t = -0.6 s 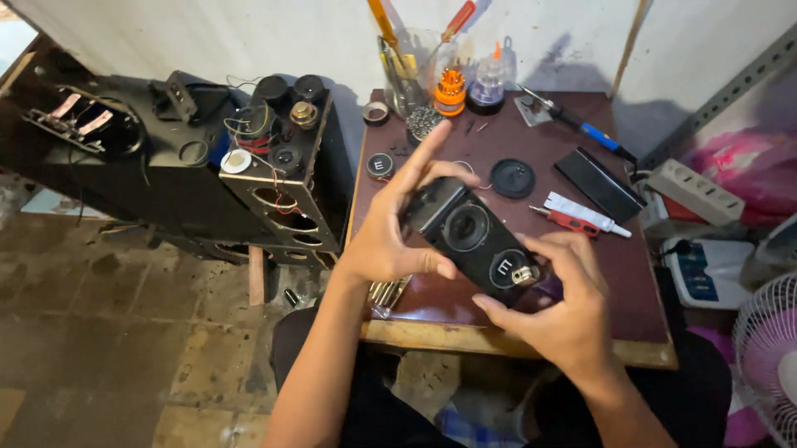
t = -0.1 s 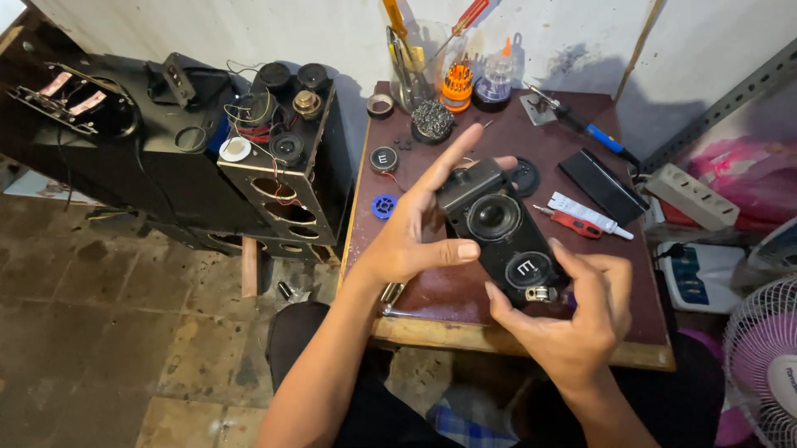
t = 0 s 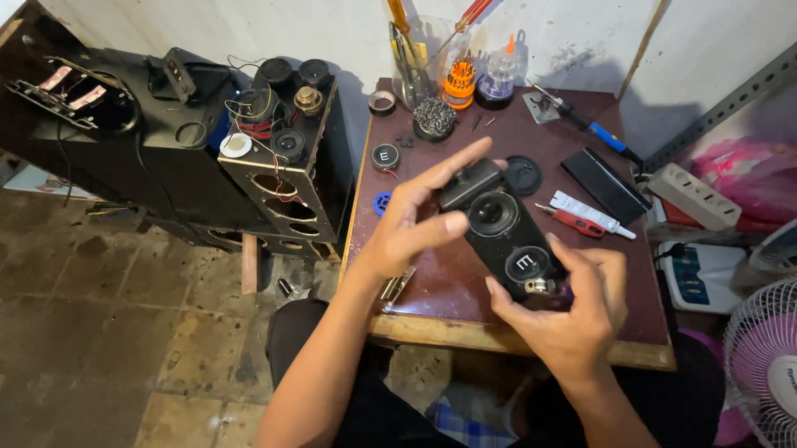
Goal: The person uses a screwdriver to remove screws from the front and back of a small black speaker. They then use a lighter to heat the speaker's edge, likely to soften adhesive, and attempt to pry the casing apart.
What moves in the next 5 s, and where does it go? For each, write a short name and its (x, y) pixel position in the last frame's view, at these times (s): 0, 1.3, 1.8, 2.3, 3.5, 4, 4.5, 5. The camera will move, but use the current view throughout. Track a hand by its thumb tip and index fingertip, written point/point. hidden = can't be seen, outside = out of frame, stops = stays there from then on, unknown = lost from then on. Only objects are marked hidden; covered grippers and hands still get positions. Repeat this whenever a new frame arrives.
small black speaker: (502, 230) hidden (533, 224) (499, 208) stops
purple lighter with metal top: (549, 287) hidden (574, 290) (528, 262) (512, 242) (516, 244) (509, 244) (511, 239)
left hand: (466, 220)/(487, 143) (488, 289)/(563, 244) (475, 202)/(492, 155) (488, 199)/(477, 146) (474, 206)/(457, 141) (472, 212)/(455, 142) (475, 216)/(458, 143) (483, 211)/(461, 138)

